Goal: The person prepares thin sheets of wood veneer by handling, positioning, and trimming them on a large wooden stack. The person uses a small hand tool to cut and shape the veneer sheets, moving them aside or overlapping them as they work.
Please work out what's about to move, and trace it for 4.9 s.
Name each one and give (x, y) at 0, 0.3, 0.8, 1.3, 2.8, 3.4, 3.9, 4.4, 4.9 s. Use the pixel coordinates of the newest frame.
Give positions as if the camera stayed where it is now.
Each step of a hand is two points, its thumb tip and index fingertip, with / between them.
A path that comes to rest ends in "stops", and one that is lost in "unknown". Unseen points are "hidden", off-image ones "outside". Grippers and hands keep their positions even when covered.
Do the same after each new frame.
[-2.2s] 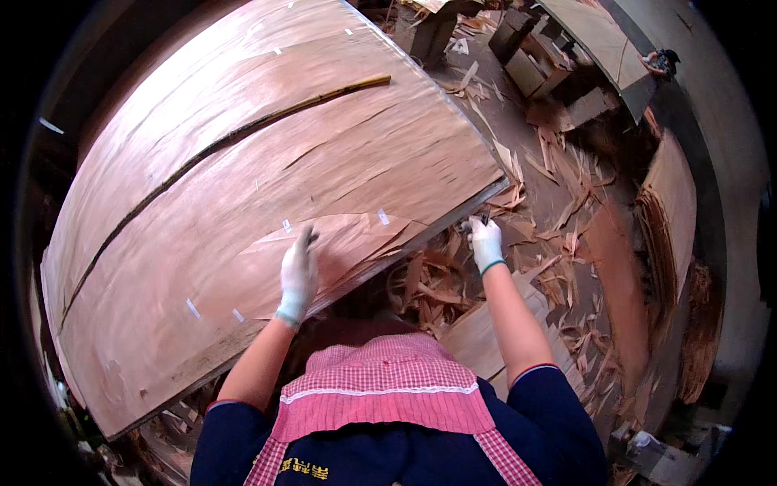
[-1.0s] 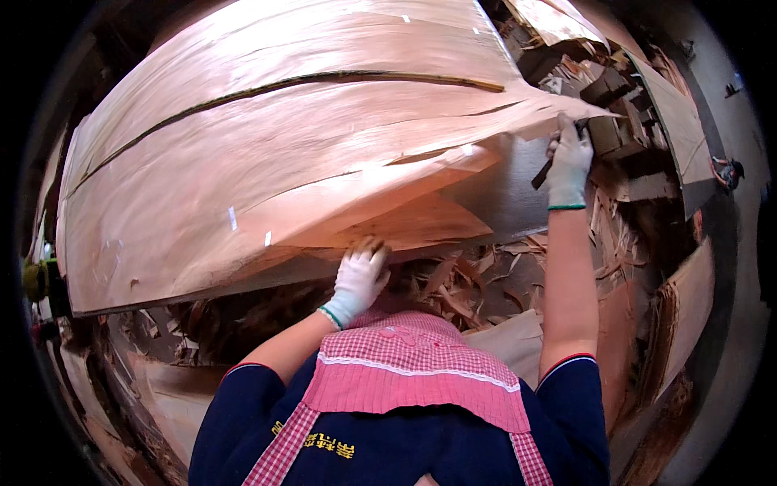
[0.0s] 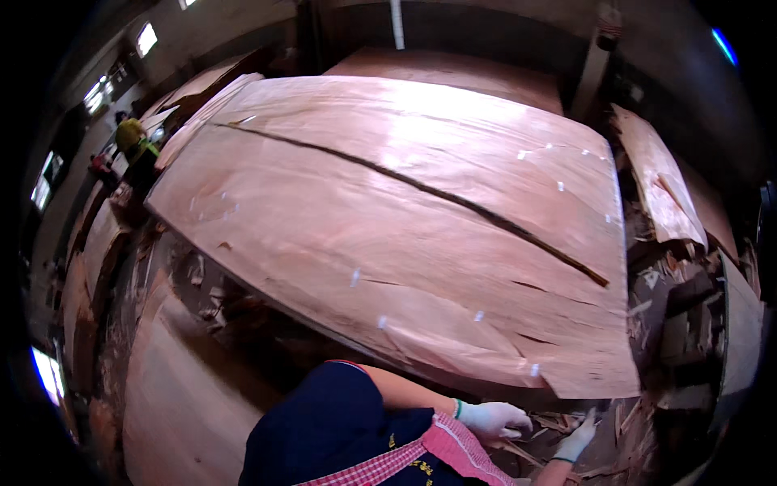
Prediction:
small dark veneer knife: (591, 442) (573, 474) (611, 467) (656, 422) hidden (685, 240) (687, 225) (689, 225) (690, 233)
curved veneer offcut: (526, 442) (553, 451) hidden hidden hidden hidden hidden hidden hidden
long veneer strip: (643, 176) (643, 176) (643, 176) (643, 176) (643, 176) (655, 192) (660, 183) (659, 177) (618, 145)
wide flexible veneer sheet: (662, 182) (662, 182) (662, 182) (662, 182) (662, 182) (664, 203) (667, 196) (665, 188) (665, 189)
long thin bamboo stick: (388, 173) (388, 173) (388, 173) (388, 173) (420, 202) (427, 184) stops
left hand: (519, 436)/(528, 429) (557, 432)/(563, 427) (636, 419)/(638, 413) (677, 348)/(676, 344) (554, 232)/(545, 240) (656, 198)/(655, 193) (683, 220)/(685, 212) (682, 218)/(682, 214) (629, 111)/(628, 112)
right hand: (595, 409)/(587, 416) (585, 468)/(581, 467) (618, 464)/(615, 463) (654, 417)/(650, 422) (662, 242)/(662, 241) (681, 234)/(680, 239) (686, 220)/(682, 222) (685, 221)/(684, 224) (686, 233)/(686, 235)

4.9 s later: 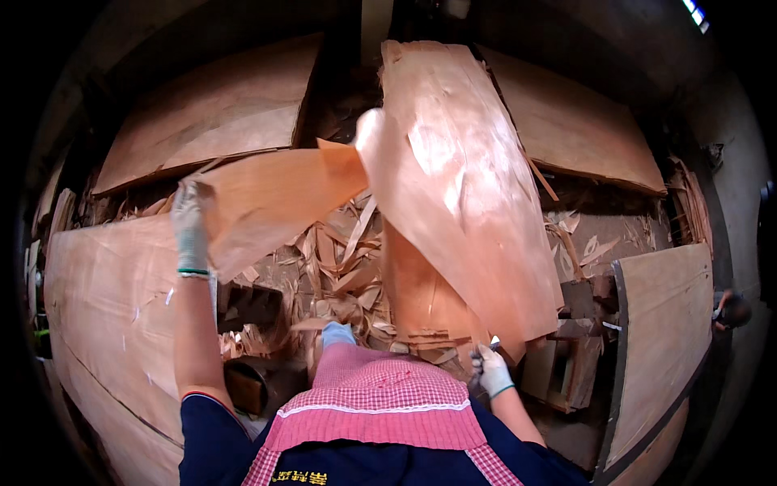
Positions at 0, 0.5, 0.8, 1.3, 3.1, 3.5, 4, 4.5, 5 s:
small dark veneer knife: (492, 345) (437, 203) (430, 217) (520, 216) (232, 108) (172, 127) (109, 157) (91, 183) (71, 233)
long veneer strip: (310, 182) (313, 138) (306, 148) (327, 150) (119, 125) (81, 112) (67, 184) (57, 210) (41, 221)
wide flexible veneer sheet: (467, 213) (466, 185) (460, 191) (465, 188) hidden hidden hidden hidden hidden
left hand: (198, 187)/(206, 182) (215, 115)/(227, 111) (198, 118)/(208, 113) (221, 105)/(227, 107) (92, 143)/(93, 145) (53, 169)/(51, 178) unknown
right hand: (478, 347)/(476, 353) (420, 211)/(442, 200) (428, 223)/(441, 214) (516, 218)/(523, 217) (229, 114)/(231, 112) (145, 149)/(140, 142) (108, 163)/(108, 157) (90, 186)/(90, 186) (73, 232)/(71, 237)

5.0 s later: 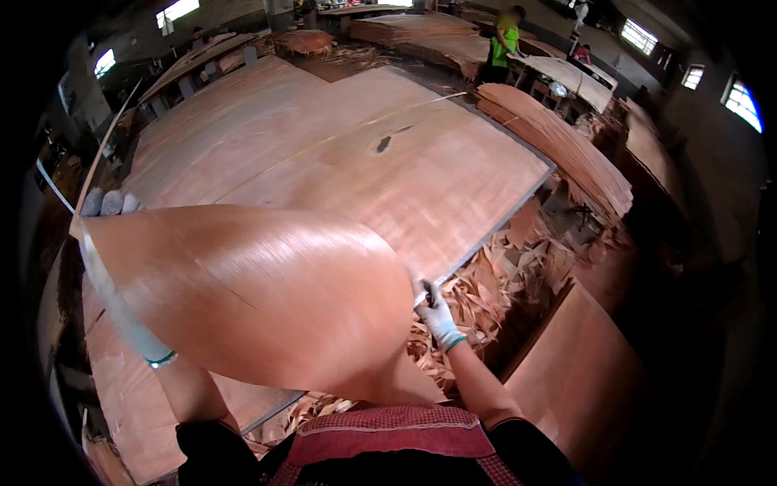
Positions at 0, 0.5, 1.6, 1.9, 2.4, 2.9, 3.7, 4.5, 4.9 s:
small dark veneer knife: (429, 295) (406, 311) (568, 91) (447, 118) (440, 180) (466, 207) (467, 213) stops
long veneer strip: (291, 298) (283, 236) (490, 123) (376, 200) (389, 241) (417, 242) (415, 234) stops
left hand: (91, 205)/(106, 190) (159, 152)/(175, 147) (353, 115)/(352, 112) (280, 271)/(280, 262) (348, 288)/(328, 281) stops
right hand: (416, 310)/(423, 288) (407, 318)/(398, 309) (564, 99)/(559, 96) (448, 120)/(440, 116) (437, 184)/(428, 179) (466, 206)/(458, 198) (470, 213)/(459, 201) stops

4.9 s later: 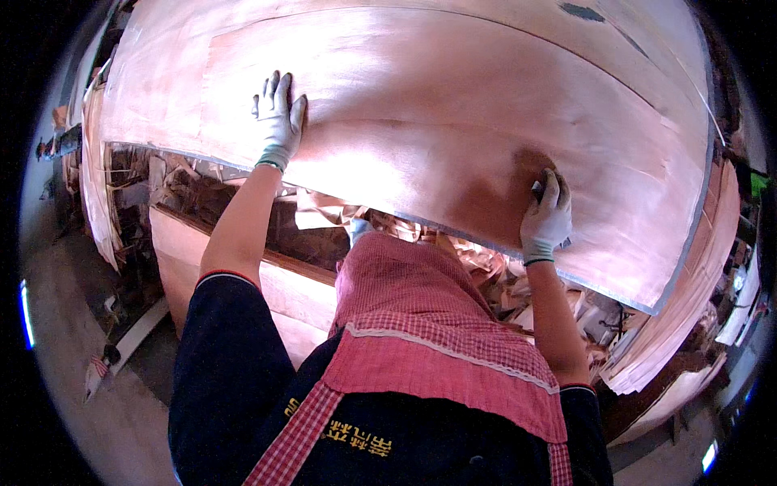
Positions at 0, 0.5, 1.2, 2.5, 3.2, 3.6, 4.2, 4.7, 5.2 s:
small dark veneer knife: (539, 192) (545, 192) (543, 195) (564, 290) (563, 295) (529, 368) (570, 293) (594, 271) (748, 225)
large taped veneer sheet: (419, 5) (419, 5) (419, 5) outside outside (496, 4) (475, 11) outside outside
long veneer strip: (437, 109) (432, 103) (438, 103) (473, 116) (499, 118) (460, 166) (465, 161) (492, 165) (723, 111)
left hand: (303, 95)/(288, 72) (307, 94)/(291, 71) (306, 95)/(289, 70) (243, 142)/(255, 140) (261, 147)/(267, 144) (254, 184)/(262, 180) (283, 165)/(294, 165) (263, 165)/(260, 164) outside
right hand: (543, 194)/(552, 169) (547, 193)/(556, 171) (545, 192)/(557, 175) (599, 264)/(591, 269) (594, 276)/(589, 279) (554, 322)/(553, 317) (596, 268)/(587, 271) (624, 225)/(621, 227) unknown

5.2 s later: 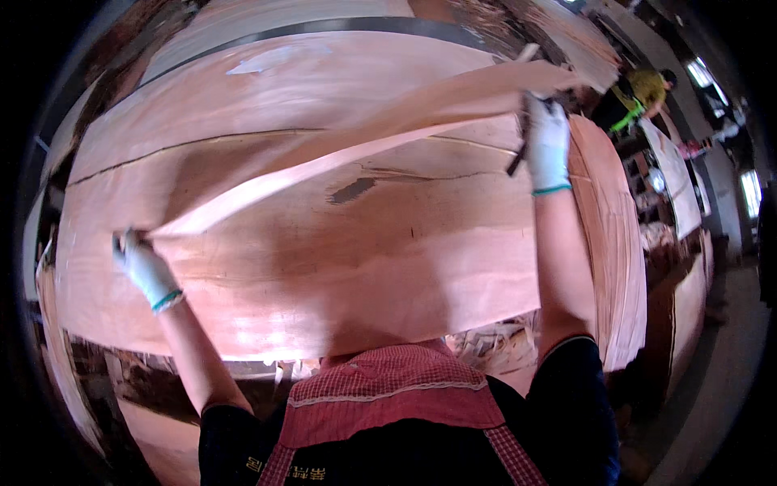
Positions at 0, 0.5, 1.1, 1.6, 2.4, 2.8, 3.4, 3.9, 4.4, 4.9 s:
small dark veneer knife: (520, 154) (537, 217) (507, 198) (460, 218) (280, 216) (405, 225) (473, 207) (277, 178) (345, 165) (525, 207)
long veneer strip: (358, 140) (402, 154) (415, 187) (380, 197) (331, 203) (381, 198) (379, 209) (377, 219) stops
left hand: (130, 233)/(131, 228) (271, 216)/(272, 215) (406, 185)/(388, 165) (388, 186)/(374, 163) (245, 215)/(236, 202) (325, 184)/(308, 170) (323, 182)/(310, 172) (256, 204)/(224, 189) (269, 202)/(254, 187) (292, 198)/(288, 181)
right hand: (528, 98)/(529, 101) (545, 182)/(543, 184) (502, 166)/(497, 169) (440, 198)/(440, 203) (293, 217)/(296, 214) (414, 223)/(414, 218) (475, 202)/(471, 196) (286, 175)/(285, 172) (347, 164)/(347, 160) (518, 204)/(518, 196)

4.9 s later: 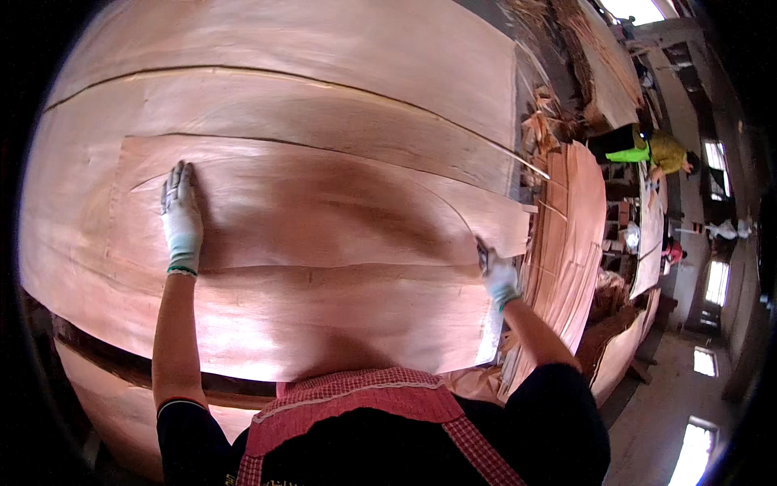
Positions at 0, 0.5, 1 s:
small dark veneer knife: (482, 255) (483, 185) (495, 193)
left hand: (188, 188)/(187, 163) (189, 184)/(174, 171) (191, 183)/(180, 176)
right hand: (475, 249)/(478, 238) (475, 191)/(481, 176) (499, 200)/(503, 191)

